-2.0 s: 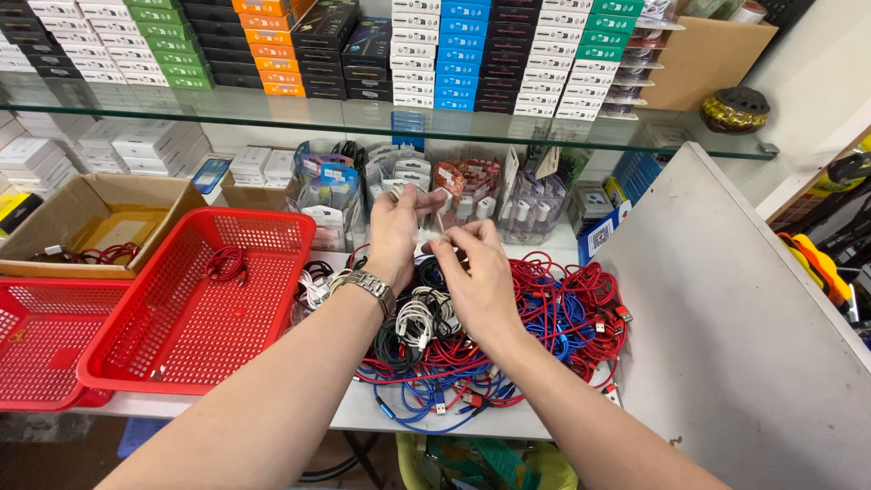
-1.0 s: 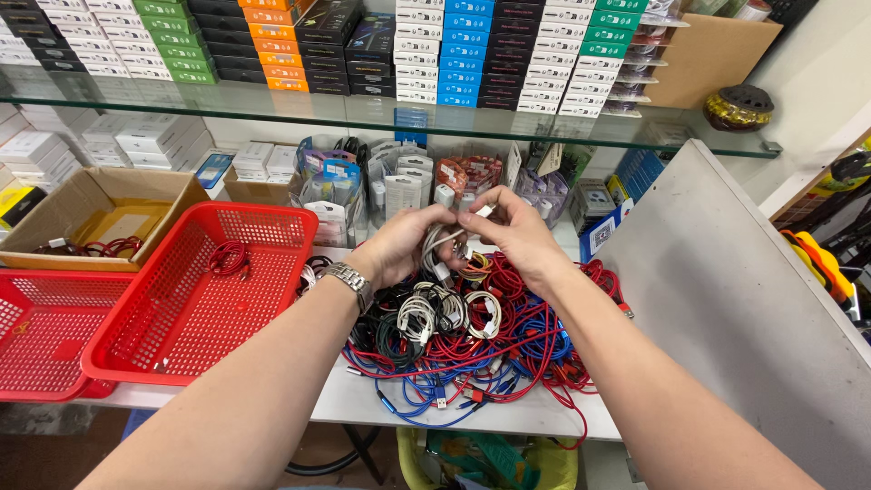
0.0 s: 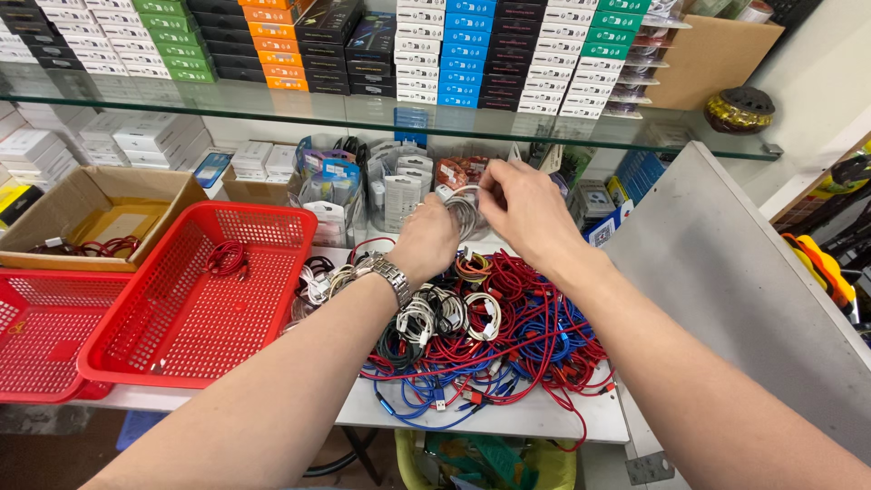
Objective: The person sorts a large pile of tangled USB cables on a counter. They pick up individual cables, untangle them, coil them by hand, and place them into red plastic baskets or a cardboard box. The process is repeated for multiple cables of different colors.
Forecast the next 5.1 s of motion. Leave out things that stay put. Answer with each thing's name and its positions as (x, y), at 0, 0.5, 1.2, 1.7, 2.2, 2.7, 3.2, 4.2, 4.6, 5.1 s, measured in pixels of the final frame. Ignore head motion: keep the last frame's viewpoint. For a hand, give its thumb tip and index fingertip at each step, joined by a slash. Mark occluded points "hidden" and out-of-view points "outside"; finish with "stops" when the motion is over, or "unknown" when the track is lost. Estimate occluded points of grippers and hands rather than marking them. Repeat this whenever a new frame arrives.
white USB cable: (464, 214) (464, 203) (416, 198) (290, 182) (108, 181) (93, 200) (116, 193) stops
coiled red cable: (109, 248) (109, 248) (109, 248) (109, 248) (109, 248) (109, 248) (109, 248) (121, 251) (76, 188) (130, 173)
left hand: (450, 212)/(435, 208) (453, 195)/(467, 207) (401, 198)/(387, 184) (256, 177)/(265, 170) (53, 195)/(61, 191) (39, 212)/(54, 211) (78, 215)/(89, 220) (57, 221)/(73, 217) (60, 177)/(86, 186) (125, 159)/(140, 168)
right hand: (482, 197)/(488, 189) (489, 211)/(465, 192) (440, 189)/(430, 187) (305, 175)/(294, 172) (124, 176)/(117, 165) (116, 193)/(110, 185) (124, 197)/(130, 185) (138, 264)/(158, 247) (110, 193)/(113, 194) (150, 163)/(164, 165)

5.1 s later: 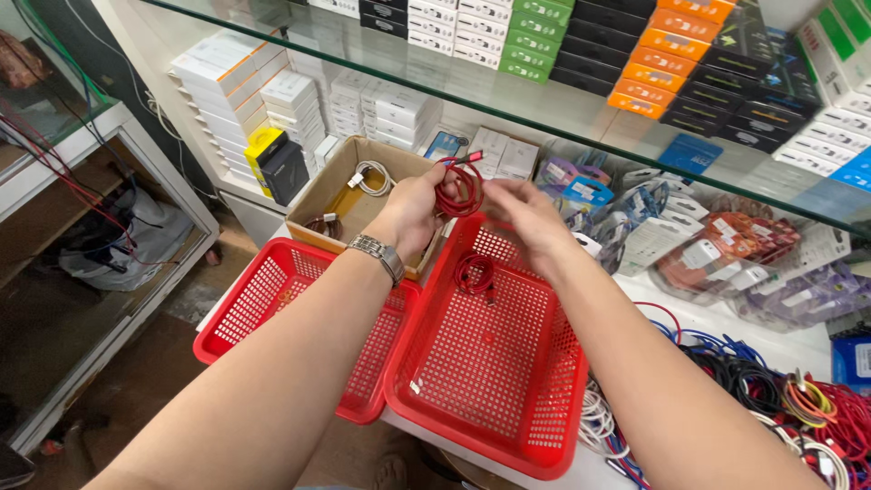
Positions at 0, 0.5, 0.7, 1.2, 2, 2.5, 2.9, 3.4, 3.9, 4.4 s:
coiled red cable: (459, 189) (533, 240) (574, 247) (593, 247) (480, 229) (378, 185) (370, 188) stops
coiled brown cable: (323, 226) (323, 226) (323, 226) (323, 226) (323, 226) (323, 226) (323, 226) (323, 226) (348, 224) (369, 187)
left hand: (442, 163)/(454, 177) (524, 234)/(517, 234) (560, 234)/(570, 239) (574, 232)/(553, 221) (473, 222)/(461, 205) (365, 203)/(368, 207) (372, 207)/(381, 208) (294, 154)/(313, 149) (313, 180)/(323, 177) (369, 180)/(375, 174)
right hand: (489, 186)/(488, 185) (582, 207)/(575, 196) (614, 217)/(608, 205) (612, 239)/(588, 235) (509, 228)/(495, 216) (392, 193)/(395, 183) (385, 193)/(391, 182) (356, 230)/(346, 209) (362, 231)/(365, 227) (395, 179)/(397, 180)

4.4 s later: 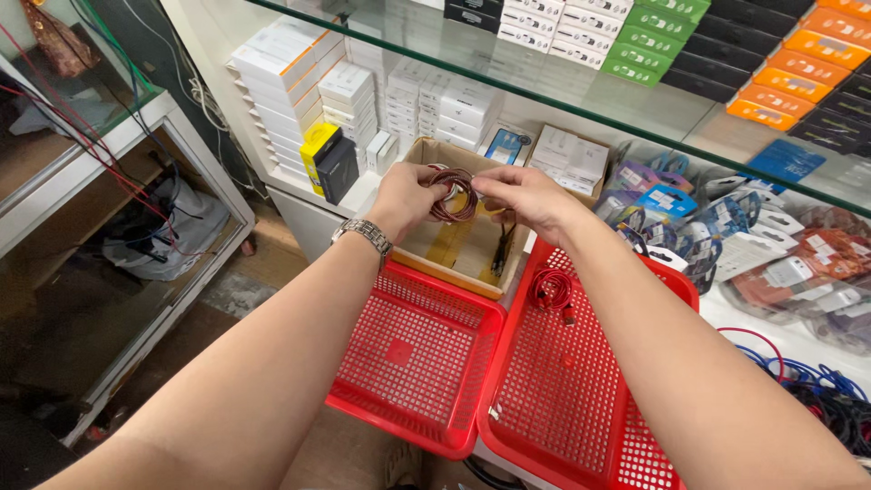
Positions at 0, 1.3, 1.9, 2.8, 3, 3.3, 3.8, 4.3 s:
coiled brown cable: (452, 195) (426, 200) (423, 194) (415, 202) stops
short black cable: (502, 246) (502, 246) (502, 246) (574, 208) (710, 262) outside hidden hidden
left hand: (447, 186)/(451, 179) (419, 190)/(433, 176) (425, 219)/(432, 229) (553, 201)/(553, 199) (668, 244)/(665, 239) (853, 328)/(838, 319) outside outside
right hand: (478, 186)/(475, 186) (432, 205)/(437, 198) (427, 207)/(449, 197) (570, 207)/(568, 191) (687, 259)/(682, 241) outside/(865, 328) outside outside

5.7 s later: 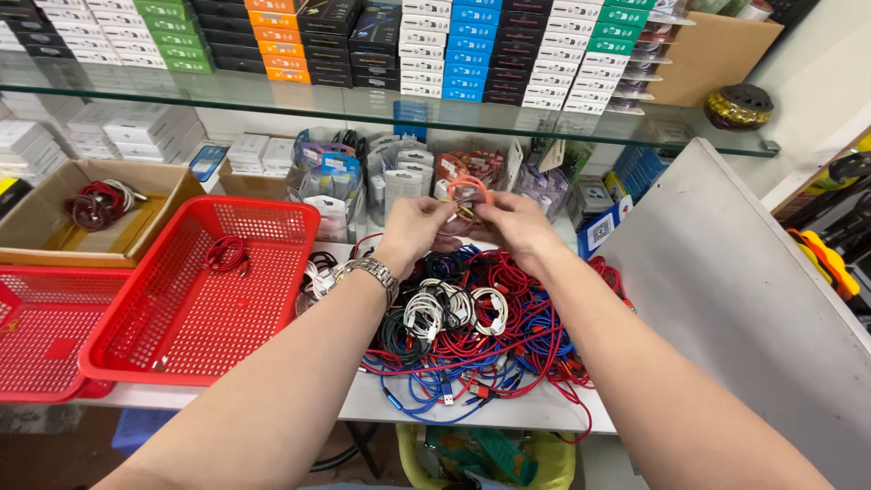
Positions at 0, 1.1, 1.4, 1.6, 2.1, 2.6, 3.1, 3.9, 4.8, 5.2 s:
yellow-orange multicolored cable: (467, 199) (448, 206) (433, 207) (444, 203) (450, 201) (520, 207) (464, 204) (434, 214) (431, 196) (435, 217)
left hand: (450, 205)/(453, 216) (424, 187)/(431, 201) (414, 182)/(427, 185) (418, 186)/(435, 181) (414, 197)/(422, 201) (383, 174)/(391, 174) (433, 172)/(442, 187) (430, 185)/(430, 190) (400, 195)/(398, 186) (417, 201)/(416, 187)
right hand: (474, 206)/(470, 198) (487, 168)/(484, 162) (490, 188)/(492, 173) (472, 196)/(468, 186) (522, 159)/(509, 164) (547, 153)/(537, 156) (480, 178)/(474, 160) (454, 196)/(449, 191) (501, 175)/(492, 180) (459, 218)/(461, 207)

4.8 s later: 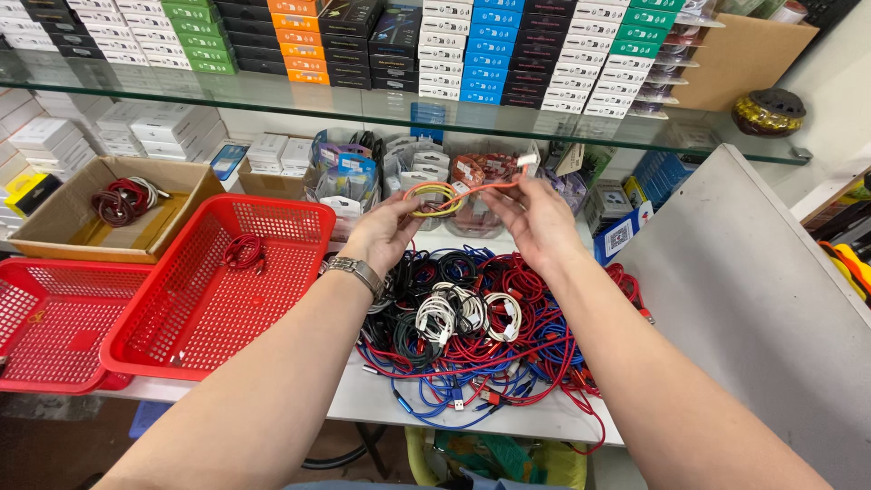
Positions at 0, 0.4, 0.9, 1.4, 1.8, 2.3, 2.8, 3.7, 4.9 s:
yellow-orange multicolored cable: (446, 197) (450, 218) (461, 253) (489, 244) (525, 228) (449, 252) (430, 188) (445, 203) (477, 256)
left hand: (415, 196)/(414, 187) (432, 202)/(431, 189) (446, 234)/(444, 238) (415, 203)/(429, 216) (389, 199)/(385, 210) (424, 192)/(433, 200) (353, 164)/(369, 163) (430, 196)/(447, 196) (488, 229)/(495, 240)
right hand: (519, 178)/(509, 182) (475, 220)/(477, 209) (498, 238)/(490, 229) (517, 242)/(505, 240) (596, 209)/(579, 207) (463, 237)/(463, 259) (608, 209)/(602, 223) (492, 188)/(484, 197) (490, 210)/(485, 218)

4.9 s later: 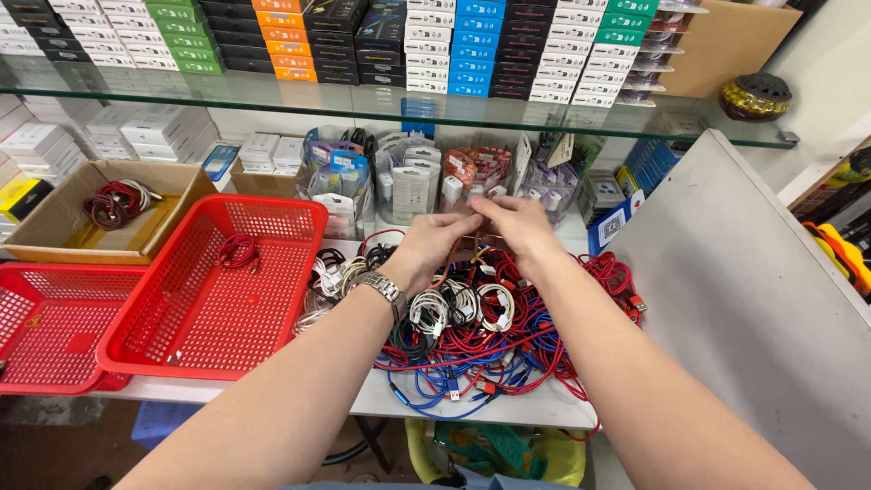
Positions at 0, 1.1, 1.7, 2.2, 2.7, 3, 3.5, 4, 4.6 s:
yellow-orange multicolored cable: (465, 245) (563, 197) (509, 152) (471, 255) (433, 250) (461, 189) (467, 177) (420, 146) (408, 199)
left hand: (476, 218)/(483, 229) (416, 227)/(418, 232) (373, 163)/(363, 161) (421, 158)/(442, 169) (379, 164)/(389, 175) (456, 210)/(459, 209) (438, 190)/(449, 208) (349, 140)/(361, 130) (405, 187)/(422, 198)
right hand: (477, 199)/(473, 207) (630, 128)/(627, 140) (627, 145)/(619, 163) (450, 228)/(442, 240) (554, 218)/(552, 209) (475, 181)/(460, 187) (511, 121)/(491, 137) (490, 159)/(495, 161) (426, 179)/(428, 198)

